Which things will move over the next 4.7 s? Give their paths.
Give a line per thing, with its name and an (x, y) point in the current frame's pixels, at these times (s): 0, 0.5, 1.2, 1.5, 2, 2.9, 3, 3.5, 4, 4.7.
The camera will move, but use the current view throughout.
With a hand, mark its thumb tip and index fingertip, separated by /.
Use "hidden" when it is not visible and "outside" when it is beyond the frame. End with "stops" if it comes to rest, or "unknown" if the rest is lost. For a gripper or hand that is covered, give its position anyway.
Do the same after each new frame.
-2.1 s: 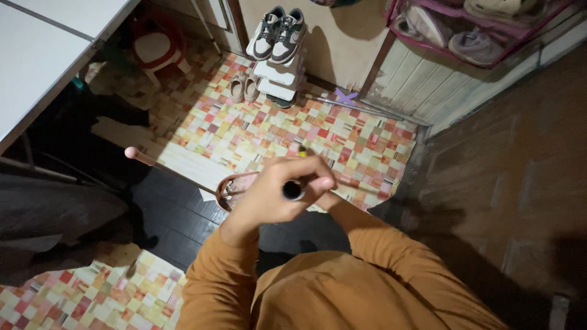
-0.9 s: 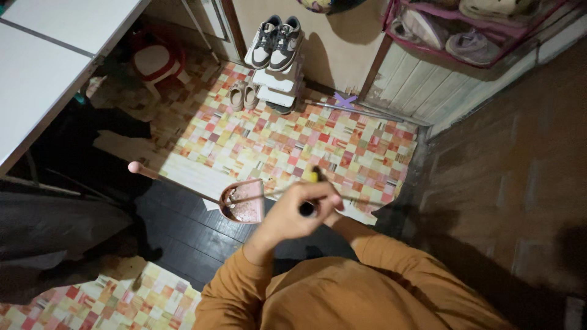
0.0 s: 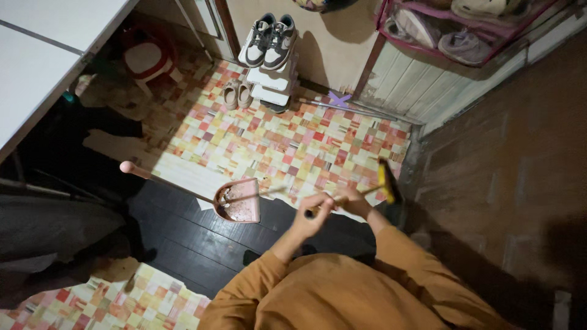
broom with yellow head and black bristles: (385, 183) (349, 197) (317, 166) (383, 171) (370, 195) (336, 184) (362, 182) (380, 187) (373, 191) (292, 166)
left hand: (332, 202)/(335, 208) (313, 192)/(315, 200) (342, 224)/(339, 224) (323, 196)/(326, 204) (312, 193)/(316, 202) (292, 204)/(291, 206) (288, 191)/(292, 197) (341, 195)/(341, 200) (319, 200)/(320, 206) (327, 215)/(321, 215)
right hand: (335, 200)/(331, 197) (306, 202)/(304, 193) (303, 193)/(294, 182) (328, 186)/(325, 179) (321, 200)/(316, 199) (287, 194)/(285, 192) (305, 189)/(302, 187) (337, 196)/(335, 196) (319, 202)/(323, 202) (290, 197)/(284, 200)

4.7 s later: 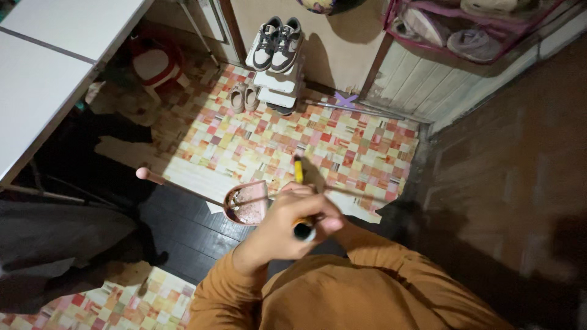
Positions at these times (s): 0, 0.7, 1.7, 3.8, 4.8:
broom with yellow head and black bristles: (299, 172) (397, 180) (313, 207) (322, 167) (382, 192)
left hand: (336, 223)/(330, 223) (358, 212)/(360, 216) (343, 201)/(339, 209) (317, 207)/(314, 207) (345, 199)/(347, 205)
right hand: (297, 202)/(291, 206) (350, 197)/(349, 200) (295, 201)/(287, 198) (273, 184)/(272, 187) (333, 202)/(333, 198)

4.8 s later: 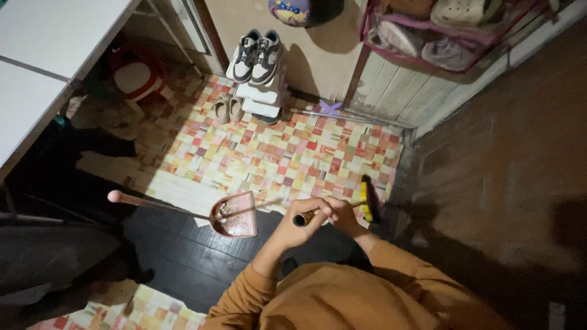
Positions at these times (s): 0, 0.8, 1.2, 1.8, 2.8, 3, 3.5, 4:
broom with yellow head and black bristles: (366, 201) (322, 185) (381, 190) (379, 196) (325, 193) (374, 188) (383, 200) (321, 209)
left hand: (328, 211)/(331, 216) (281, 233)/(281, 233) (339, 209)/(341, 213) (328, 216)/(331, 221) (297, 233)/(296, 235) (310, 210)/(313, 216) (326, 210)/(329, 215) (309, 234)/(308, 238)
right hand: (321, 211)/(320, 207) (277, 211)/(278, 202) (333, 201)/(334, 202) (328, 214)/(330, 212) (293, 214)/(294, 217) (318, 202)/(318, 201) (326, 211)/(330, 210) (286, 225)/(286, 221)

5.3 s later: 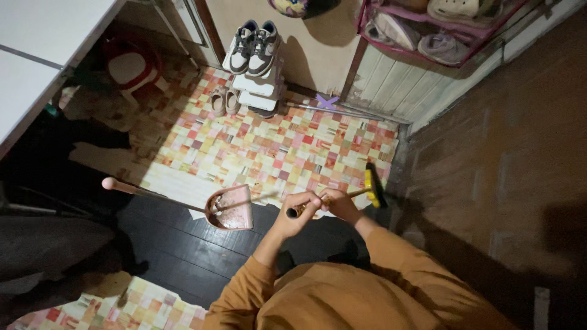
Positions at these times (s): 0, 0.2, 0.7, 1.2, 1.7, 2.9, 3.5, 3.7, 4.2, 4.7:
broom with yellow head and black bristles: (371, 188) (351, 194) (280, 189) (368, 177) (379, 195) (327, 177) (371, 210) (343, 201) (309, 176) (395, 189)
left hand: (317, 202)/(321, 208) (300, 203)/(302, 209) (293, 234)/(291, 237) (296, 199)/(300, 207) (316, 194)/(320, 203) (262, 203)/(264, 207) (299, 195)/(300, 203) (299, 189)/(300, 195) (338, 216)/(332, 216) (348, 195)/(351, 201)
right hand: (319, 202)/(321, 200) (301, 203)/(302, 202) (261, 223)/(257, 216) (310, 191)/(311, 191) (323, 202)/(323, 201) (276, 197)/(281, 190) (310, 205)/(311, 203) (297, 201)/(299, 199) (280, 206)/(280, 204) (338, 197)/(339, 193)

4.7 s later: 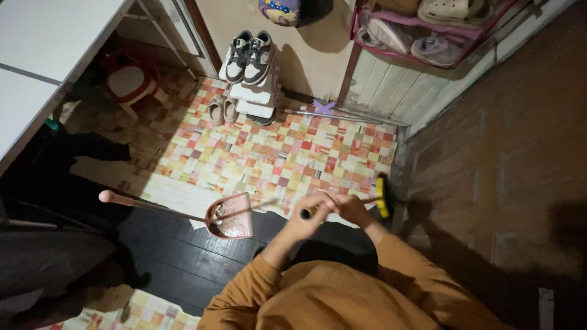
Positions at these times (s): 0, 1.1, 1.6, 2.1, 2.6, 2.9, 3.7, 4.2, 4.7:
broom with yellow head and black bristles: (382, 197) (281, 183) (369, 197) (354, 207) (280, 181) (336, 179) (376, 205) (299, 185) (327, 188)
left hand: (330, 204)/(333, 210) (306, 202)/(304, 207) (310, 193)/(314, 203) (305, 199)/(309, 207) (340, 208)/(337, 211) (308, 207)/(308, 212) (320, 204)/(323, 212) (295, 198)/(297, 206) (264, 198)/(266, 204)
right hand: (328, 205)/(330, 201) (279, 204)/(278, 208) (321, 197)/(317, 192) (308, 212)/(308, 206) (282, 215)/(282, 209) (297, 199)/(299, 194) (323, 207)/(325, 208) (273, 209)/(272, 206) (280, 201)/(280, 197)

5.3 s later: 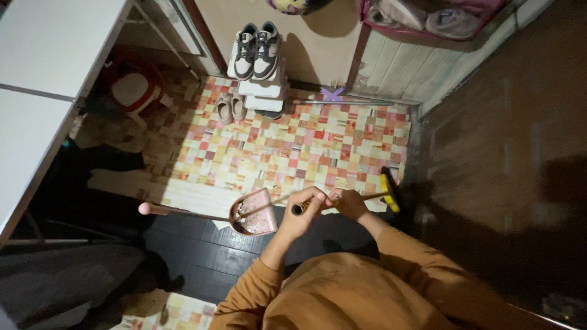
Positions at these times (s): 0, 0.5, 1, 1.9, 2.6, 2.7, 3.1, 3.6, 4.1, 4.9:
broom with yellow head and black bristles: (388, 192) (311, 184) (392, 193) (386, 191) (300, 180) (319, 181) (402, 178) (377, 195) (331, 183) (402, 184)
left hand: (323, 197)/(327, 205) (313, 203)/(313, 209) (317, 196)/(320, 202) (338, 204)/(341, 209) (302, 225)/(301, 224) (292, 223)/(294, 222) (349, 201)/(352, 207) (356, 198)/(358, 203) (373, 230)/(366, 230) (347, 195)/(351, 202)
right hand: (330, 202)/(331, 200) (280, 206)/(279, 202) (324, 195)/(325, 192) (331, 204)/(334, 201) (271, 215)/(269, 213) (278, 210)/(276, 207) (344, 200)/(348, 195) (330, 198)/(326, 196) (304, 219)/(301, 216) (343, 198)/(346, 199)

